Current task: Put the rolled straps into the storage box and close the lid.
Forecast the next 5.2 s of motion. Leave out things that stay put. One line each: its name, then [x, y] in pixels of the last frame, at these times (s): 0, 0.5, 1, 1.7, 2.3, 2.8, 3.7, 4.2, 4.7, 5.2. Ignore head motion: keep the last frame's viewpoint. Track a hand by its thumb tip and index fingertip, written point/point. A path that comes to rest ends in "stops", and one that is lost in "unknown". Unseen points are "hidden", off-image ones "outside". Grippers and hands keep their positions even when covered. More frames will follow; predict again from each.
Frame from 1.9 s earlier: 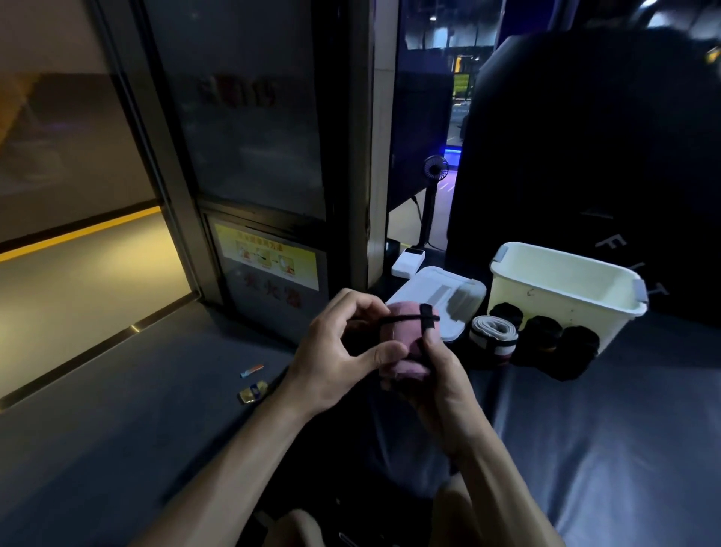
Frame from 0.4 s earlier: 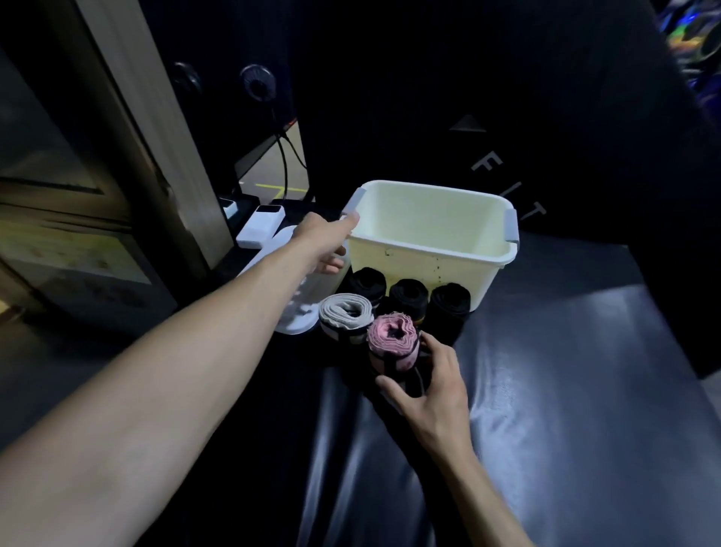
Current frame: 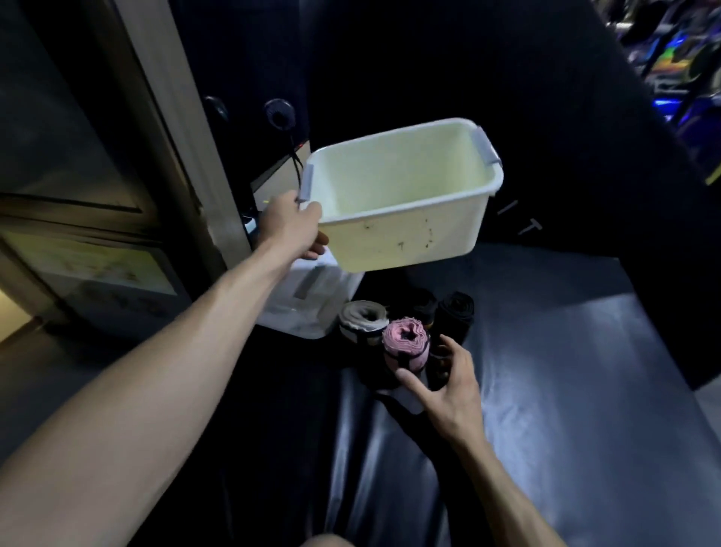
pink rolled strap: [406, 344] [402, 341] [349, 273] [249, 380] stops
white rolled strap: [363, 323] [363, 323] [363, 323] [363, 323] [356, 314] [268, 297] [223, 434] stops
black rolled strap with pale stripes: [381, 292] [381, 292] [381, 292] [381, 292] [381, 292] [381, 292] [381, 292] [369, 296] [269, 386] [280, 384]
white plastic storage box: [400, 197] [223, 433] [237, 451] [222, 448] [237, 435] [241, 437] [245, 429] [264, 416] [258, 428] [256, 425]
left hand: [309, 210]/[315, 210] [85, 413]/[109, 370] [123, 394]/[132, 395] [124, 392]/[136, 361] [137, 386]/[147, 351] [137, 386]/[149, 352] [149, 374]/[166, 341] [164, 368]/[177, 338] [162, 367]/[176, 338] [157, 368]/[172, 338]
right hand: [399, 375]/[436, 338] [383, 376]/[397, 340] [304, 306]/[346, 274] [210, 387]/[204, 373] [364, 314]/[332, 313] [269, 326]/[240, 264] [365, 286]/[354, 270] [362, 307]/[366, 283] [277, 389]/[255, 361] [327, 288]/[325, 286]

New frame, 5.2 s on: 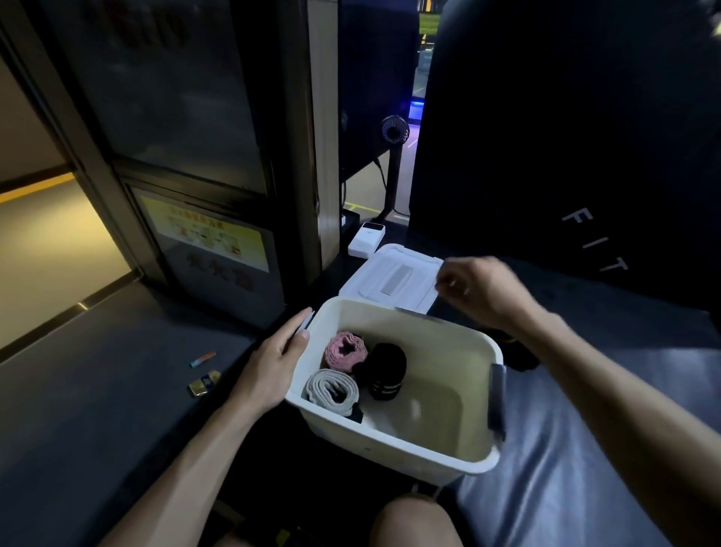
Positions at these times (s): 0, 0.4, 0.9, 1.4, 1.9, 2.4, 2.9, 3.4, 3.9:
black rolled strap with yellow marks: [498, 324] [496, 321] [400, 340] [373, 398] [401, 402] stops
black rolled strap: [520, 353] [520, 353] [520, 353] [520, 353] [520, 353] [532, 306] [447, 375] [460, 369] [460, 369]
white plastic storage box: [394, 388] [395, 389] [394, 388] [398, 388] [398, 387] [412, 386] [414, 387] [413, 391] [416, 406]
left hand: [307, 329]/[309, 308] [304, 332]/[310, 311] [306, 332]/[309, 309] [306, 331]/[310, 310] [308, 331]/[310, 311] [326, 330]/[328, 310] [325, 334]/[333, 333] [334, 295]/[333, 305] [364, 299]/[338, 308]
right hand: [444, 290]/[443, 288] [489, 336]/[490, 306] [402, 370]/[383, 327] [384, 419]/[374, 382] [500, 296]/[493, 291] [517, 307]/[527, 288] [446, 382]/[425, 352] [453, 329]/[447, 311] [473, 327]/[460, 320]

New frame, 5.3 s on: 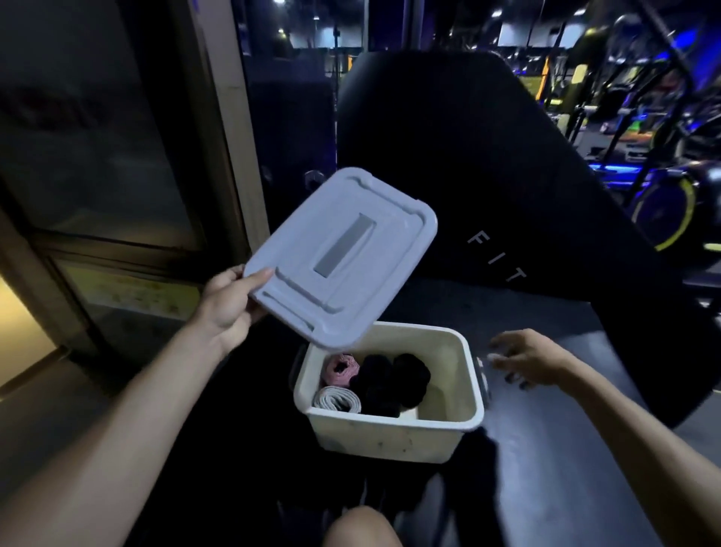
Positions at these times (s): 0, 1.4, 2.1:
white plastic storage box: [389, 389] [389, 404] [391, 404]
white box lid with gray handle: [342, 255] [389, 369] [388, 368]
left hand: [270, 270]/[267, 264] [314, 374]/[313, 349] [313, 370]/[307, 359]
right hand: [486, 357]/[489, 349] [467, 368]/[490, 387] [469, 373]/[483, 382]

